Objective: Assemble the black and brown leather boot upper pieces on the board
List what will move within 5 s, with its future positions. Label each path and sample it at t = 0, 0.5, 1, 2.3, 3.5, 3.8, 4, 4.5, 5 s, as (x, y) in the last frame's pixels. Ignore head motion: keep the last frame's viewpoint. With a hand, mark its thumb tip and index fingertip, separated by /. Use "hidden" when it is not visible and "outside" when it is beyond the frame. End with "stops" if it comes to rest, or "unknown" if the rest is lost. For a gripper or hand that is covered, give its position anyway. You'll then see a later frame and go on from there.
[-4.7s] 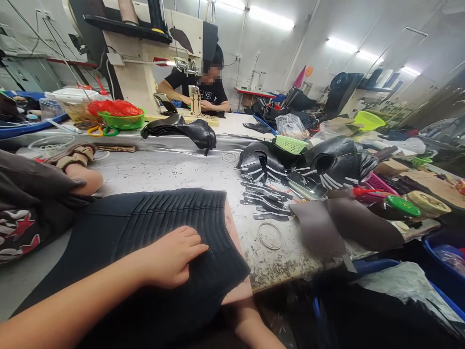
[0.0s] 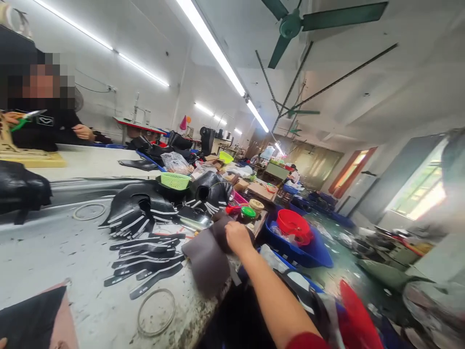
right hand: (229, 231)/(227, 231) (233, 211)/(231, 222) (235, 272)/(224, 270) unknown

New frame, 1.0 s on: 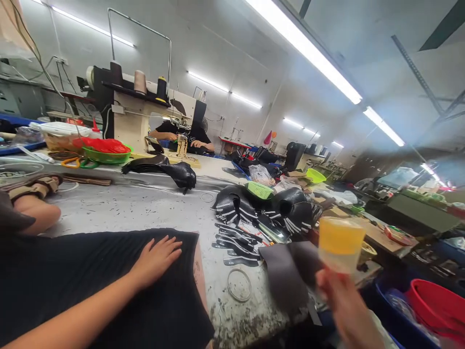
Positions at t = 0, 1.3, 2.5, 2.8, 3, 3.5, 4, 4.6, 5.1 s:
squeeze bottle of yellow glue with red nozzle: (340, 247) outside outside outside outside outside outside outside outside

